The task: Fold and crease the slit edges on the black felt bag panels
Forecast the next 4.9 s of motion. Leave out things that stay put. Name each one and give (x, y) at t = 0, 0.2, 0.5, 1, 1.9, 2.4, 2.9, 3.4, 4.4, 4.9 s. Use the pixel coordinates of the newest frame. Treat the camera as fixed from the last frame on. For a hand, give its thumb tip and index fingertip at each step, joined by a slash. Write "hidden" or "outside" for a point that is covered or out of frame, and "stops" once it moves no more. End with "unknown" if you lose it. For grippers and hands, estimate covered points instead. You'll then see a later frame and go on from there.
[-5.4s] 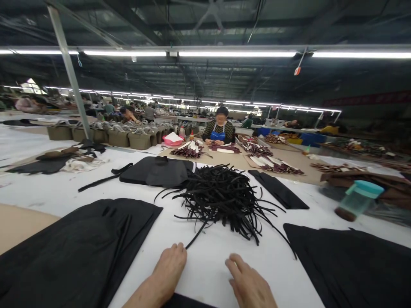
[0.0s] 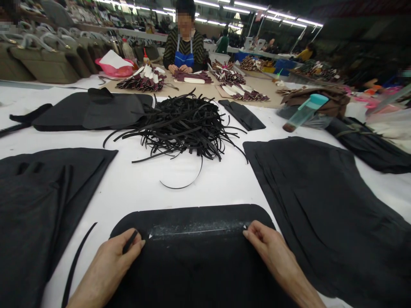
thin black strip: (195, 238) (192, 239) (191, 239) (193, 238) (199, 236) (199, 237) (203, 234) stops
thin black strip: (71, 274) (73, 268) (75, 262) (80, 253) (65, 307) (100, 238) (87, 253) (70, 273) (183, 279) (185, 271)
right hand: (245, 230)/(253, 243) (249, 229)/(253, 241) (252, 231)/(253, 240) (251, 230)/(254, 239) (249, 245)/(239, 235) (212, 254)/(199, 238) (241, 256)/(222, 239) (257, 252)/(241, 236) (197, 283)/(204, 302) (218, 266)/(229, 285)

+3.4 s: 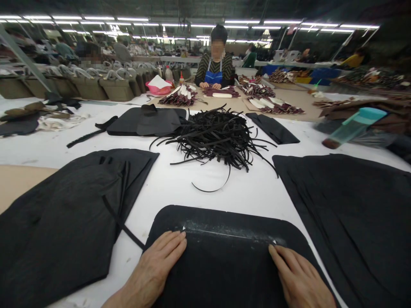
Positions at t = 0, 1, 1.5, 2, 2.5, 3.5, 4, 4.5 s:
thin black strip: (134, 238) (216, 270) (217, 264) (229, 229) (229, 230) (229, 231) stops
left hand: (165, 255)/(190, 242) (208, 261)/(206, 269) (191, 248)/(190, 263) (181, 219)/(180, 227) (177, 221)/(178, 227) (177, 233)/(191, 226) unknown
right hand: (290, 272)/(271, 250) (228, 277)/(234, 298) (248, 269)/(259, 291) (278, 238)/(279, 247) (274, 236)/(278, 246) (281, 233)/(285, 246) (283, 236)/(285, 246) (280, 237)/(286, 244)

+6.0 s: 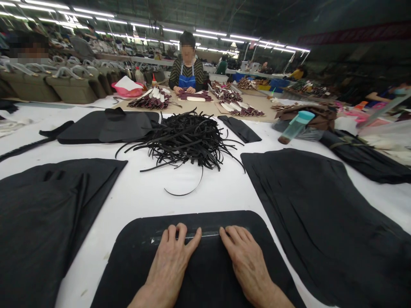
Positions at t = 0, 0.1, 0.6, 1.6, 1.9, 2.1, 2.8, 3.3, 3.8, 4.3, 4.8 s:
left hand: (175, 247)/(199, 229) (172, 248)/(197, 229) (130, 255)/(155, 236) (190, 285)/(205, 265) (188, 284)/(206, 263) (184, 280)/(204, 261) (216, 247)/(223, 248) (202, 252)/(206, 255) (154, 247)/(162, 252) (157, 245)/(163, 250) (159, 256)/(165, 252)
right hand: (232, 242)/(218, 230) (238, 241)/(224, 230) (250, 241)/(237, 229) (207, 221)/(205, 217) (218, 212)/(219, 218) (228, 208)/(226, 215) (229, 210)/(226, 211) (237, 241)/(231, 246) (224, 246)/(216, 253) (185, 247)/(178, 251) (184, 254)/(178, 250)

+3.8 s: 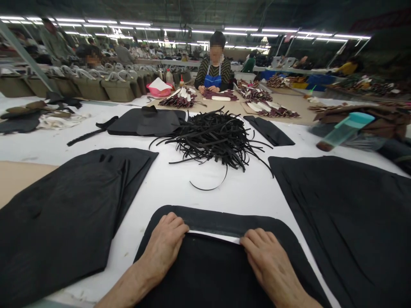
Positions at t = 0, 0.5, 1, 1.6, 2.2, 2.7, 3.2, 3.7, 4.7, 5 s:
left hand: (182, 231)/(188, 237) (184, 229)/(189, 236) (187, 239)/(191, 238) (176, 237)/(182, 236) (176, 249)/(194, 240) (186, 252)/(201, 233) (212, 253)/(220, 239) (220, 256)/(232, 239) (244, 264)/(249, 244) (251, 262)/(260, 244)
right hand: (249, 246)/(240, 250) (209, 238)/(203, 240) (208, 244)/(202, 239) (205, 247)/(189, 233) (207, 246)/(189, 231) (223, 247)/(216, 241) (230, 248)/(226, 246) (246, 252)/(241, 248) (276, 261)/(264, 251) (289, 260)/(273, 252)

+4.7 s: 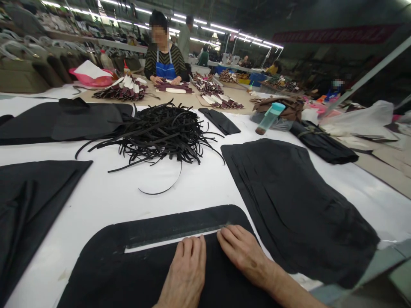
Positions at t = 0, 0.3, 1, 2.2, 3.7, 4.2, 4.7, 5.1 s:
black felt panel with slit: (177, 267) (177, 265) (173, 267) (172, 271) hidden hidden (156, 250) (165, 261)
left hand: (198, 260)/(203, 236) (205, 254)/(213, 233) (210, 245)/(220, 230) (92, 286)/(122, 260) unknown
right hand: (226, 243)/(217, 238) (235, 238)/(223, 236) (231, 240)/(220, 229) (233, 234)/(228, 229) unknown

